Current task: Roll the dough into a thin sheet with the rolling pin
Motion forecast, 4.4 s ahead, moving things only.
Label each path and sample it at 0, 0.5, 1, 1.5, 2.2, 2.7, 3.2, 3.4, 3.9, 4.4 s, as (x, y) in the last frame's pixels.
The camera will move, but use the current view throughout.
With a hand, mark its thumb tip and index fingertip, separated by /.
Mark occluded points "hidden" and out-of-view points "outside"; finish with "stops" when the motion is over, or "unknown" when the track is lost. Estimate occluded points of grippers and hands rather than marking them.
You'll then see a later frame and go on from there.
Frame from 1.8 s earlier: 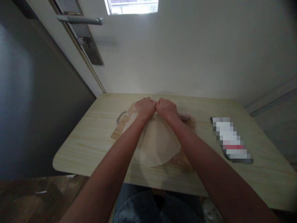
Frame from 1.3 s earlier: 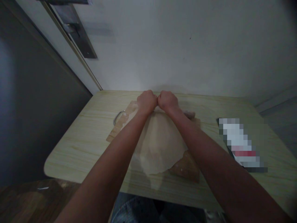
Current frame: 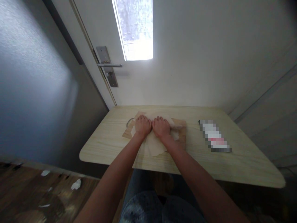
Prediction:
wooden rolling pin: (161, 127) (161, 123) (162, 121) (161, 117) (161, 118) (162, 120) (161, 124) (160, 125) (161, 124) (162, 122)
left hand: (149, 120)/(146, 119) (150, 117)/(148, 116) (152, 111)/(150, 114) (153, 108)/(151, 111) (152, 108)/(150, 111) (151, 113)/(149, 115) (150, 117)/(147, 114) (150, 118)/(145, 113) (150, 116)/(148, 114) (151, 112)/(149, 115)
right hand: (154, 121)/(155, 122) (155, 118)/(156, 119) (157, 112)/(157, 114) (158, 108)/(158, 111) unknown

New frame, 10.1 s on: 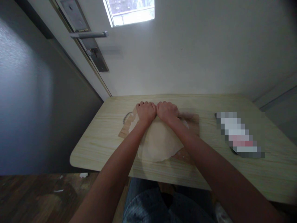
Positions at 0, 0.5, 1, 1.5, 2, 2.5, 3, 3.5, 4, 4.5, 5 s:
wooden rolling pin: (167, 115) (167, 114) (166, 114) (166, 114) (166, 112) (165, 110) (166, 109) (166, 114) (165, 123) (163, 118) (173, 109)
left hand: (154, 104)/(151, 107) (154, 104)/(151, 107) (153, 104)/(151, 107) (154, 103)/(151, 107) (154, 102)/(151, 104) (155, 100)/(152, 102) (156, 98)/(152, 100) (153, 104)/(150, 106) (150, 114)/(146, 108) (141, 118)/(136, 110) (122, 129)/(123, 127)
right hand: (158, 104)/(161, 107) (158, 104)/(161, 108) (159, 104)/(160, 108) (158, 104)/(160, 107) (159, 103)/(160, 104) (161, 99)/(161, 100) (161, 97)/(162, 98) (160, 104)/(160, 104) (155, 117)/(156, 113) (171, 124)/(172, 120) (181, 116)/(181, 112)

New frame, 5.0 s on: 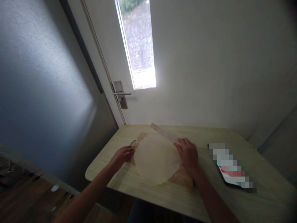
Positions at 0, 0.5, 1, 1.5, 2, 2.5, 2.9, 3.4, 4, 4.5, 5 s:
wooden rolling pin: (170, 137) (171, 137) (171, 136) (172, 137) (171, 137) (174, 136) (174, 135) (177, 135) (177, 135) (171, 141) (163, 151)
round dough sheet: (157, 159) (157, 159) (157, 159) (159, 162) (159, 164) (158, 163) (158, 164) (159, 167) (158, 166) (157, 166) (157, 163)
left hand: (131, 149)/(131, 148) (137, 146)/(137, 147) (143, 152)/(144, 151) (148, 162)/(146, 158) (143, 162)/(141, 163) (140, 160)/(138, 161) (140, 154)/(140, 148) (176, 153)/(174, 143) (179, 153)/(175, 143) (172, 162)/(172, 149) (151, 157)/(154, 153)
right hand: (175, 143)/(177, 141) (176, 143)/(177, 141) (176, 143)/(178, 140) (177, 143)/(178, 140) (177, 143)/(178, 141) (179, 143)/(180, 141) (180, 143)/(182, 141) (182, 142)/(184, 141) (182, 142)/(184, 141) (177, 146)/(177, 142) (167, 155)/(167, 152)

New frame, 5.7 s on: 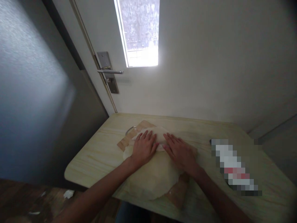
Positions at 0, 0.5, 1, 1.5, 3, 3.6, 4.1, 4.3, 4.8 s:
wooden rolling pin: (164, 147) (164, 138) (164, 138) (163, 150) (171, 142) (171, 142) (169, 144) (166, 149) (162, 155)
left hand: (158, 143)/(156, 136) (160, 124)/(156, 127) (158, 123)/(154, 127) (155, 147)/(154, 138) (175, 126)/(168, 126) (172, 126)/(166, 128) (163, 133)/(161, 127) (159, 140)/(157, 138) (155, 150)/(153, 142)
right hand: (164, 146)/(163, 136) (166, 125)/(169, 120) (168, 124)/(169, 124) (167, 148)/(167, 141) (174, 140)/(175, 135) (175, 138)/(176, 136) (167, 149)/(172, 141) (165, 154)/(168, 146) (164, 167)/(164, 153)

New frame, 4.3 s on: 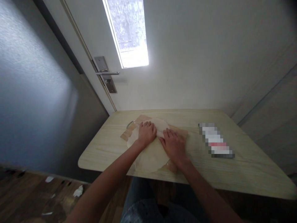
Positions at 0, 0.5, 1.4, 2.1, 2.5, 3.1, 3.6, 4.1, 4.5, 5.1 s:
wooden rolling pin: (161, 134) (159, 138) (164, 128) (165, 127) (164, 130) (159, 138) (161, 136) (162, 129) (163, 127) (165, 126)
left hand: (155, 128)/(154, 127) (153, 135)/(151, 130) (162, 116)/(159, 117) (163, 110)/(160, 115) (157, 119)/(155, 120) (152, 135)/(151, 134) (155, 130)/(155, 126) (159, 120)/(158, 119) (162, 113)/(159, 117) (161, 112)/(159, 115)
right hand: (161, 138)/(163, 132) (160, 147)/(160, 137) (164, 127)/(167, 122) (168, 120)/(170, 121) (170, 126)/(171, 128) (162, 145)/(161, 137) (161, 140)/(163, 133) (162, 128)/(165, 123) (165, 121)/(167, 123) (166, 119)/(169, 123)

